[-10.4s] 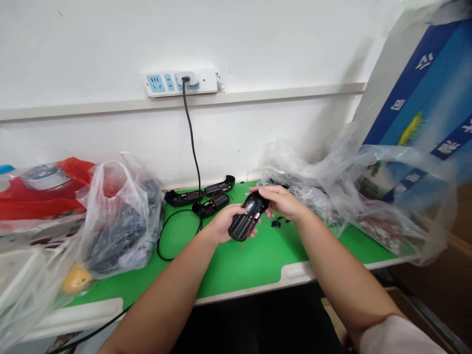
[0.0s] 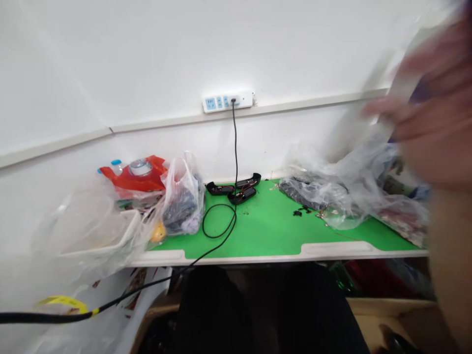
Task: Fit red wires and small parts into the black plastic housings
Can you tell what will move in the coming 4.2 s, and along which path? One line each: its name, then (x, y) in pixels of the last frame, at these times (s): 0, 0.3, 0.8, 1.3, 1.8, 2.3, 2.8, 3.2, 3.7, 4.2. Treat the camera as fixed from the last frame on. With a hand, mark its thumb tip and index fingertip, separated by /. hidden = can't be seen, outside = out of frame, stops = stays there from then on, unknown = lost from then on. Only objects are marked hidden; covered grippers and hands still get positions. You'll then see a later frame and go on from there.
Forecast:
black plastic housing with red wires: (242, 196) (242, 196) (241, 194) (264, 190) (259, 186) (264, 188) (266, 191) (265, 195) (264, 198) (261, 195)

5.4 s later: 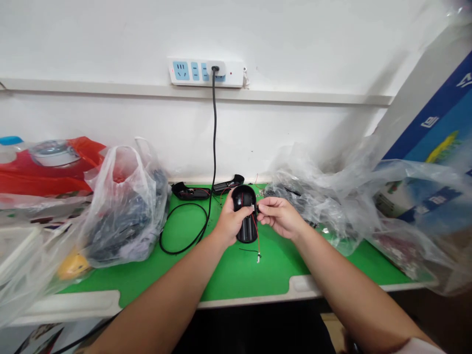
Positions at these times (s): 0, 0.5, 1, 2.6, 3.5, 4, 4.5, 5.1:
black plastic housing with red wires: (246, 213) (246, 215) (243, 213) (253, 206) hidden hidden hidden hidden
black plastic housing with red wires: (228, 185) (228, 185) (228, 185) (228, 185) (228, 185) (233, 185) (261, 191) (259, 203)
left hand: (254, 208)/(244, 191) (254, 209)/(244, 189) (250, 206)/(239, 188) (265, 218)/(263, 200) unknown
right hand: (260, 208)/(259, 206) (257, 210)/(257, 208) (251, 211)/(252, 223) (258, 207)/(254, 191) (243, 196)/(243, 184) (249, 178)/(252, 183) (277, 180)/(269, 177) (267, 190)/(258, 184)

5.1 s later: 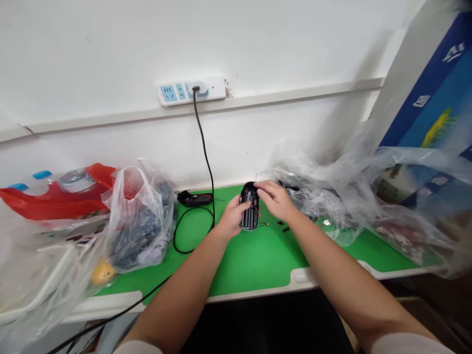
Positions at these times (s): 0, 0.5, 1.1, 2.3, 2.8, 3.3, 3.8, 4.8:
black plastic housing with red wires: (249, 206) (229, 192) (227, 193) (235, 207) (235, 208) (236, 209) stops
small black plastic part: hidden hidden hidden (257, 198) (248, 203) stops
left hand: (253, 202)/(252, 196) (230, 193)/(231, 186) (230, 192)/(224, 182) (242, 201)/(236, 194) (242, 201)/(237, 195) (244, 202)/(237, 196) (247, 206)/(239, 188) (247, 202)/(239, 191)
right hand: (260, 191)/(253, 186) (251, 211)/(248, 217) (251, 205)/(252, 204) (258, 204)/(259, 198) (252, 204)/(249, 199) (254, 200)/(252, 197) (252, 206)/(251, 202) (251, 203)/(252, 202)

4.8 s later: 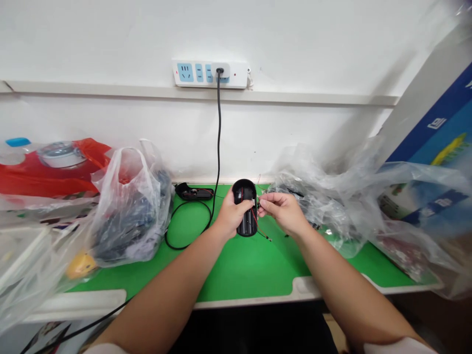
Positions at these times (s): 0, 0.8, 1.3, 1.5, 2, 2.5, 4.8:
black plastic housing with red wires: (246, 207) (246, 208) (244, 208) (244, 209) (248, 211) (257, 203) hidden
black plastic housing with red wires: (194, 193) (194, 193) (194, 193) (194, 193) (194, 193) (194, 193) (257, 254)
left hand: (255, 202)/(247, 189) (257, 203)/(248, 187) (252, 202)/(245, 189) (253, 204)/(248, 191) (258, 208)/(253, 197) (268, 218)/(267, 197) (254, 246)/(252, 229)
right hand: (261, 203)/(260, 202) (259, 202)/(256, 202) (254, 209)/(249, 215) (255, 211)/(249, 213) (263, 196)/(257, 184) (263, 200)/(261, 186) (255, 277)/(275, 250)

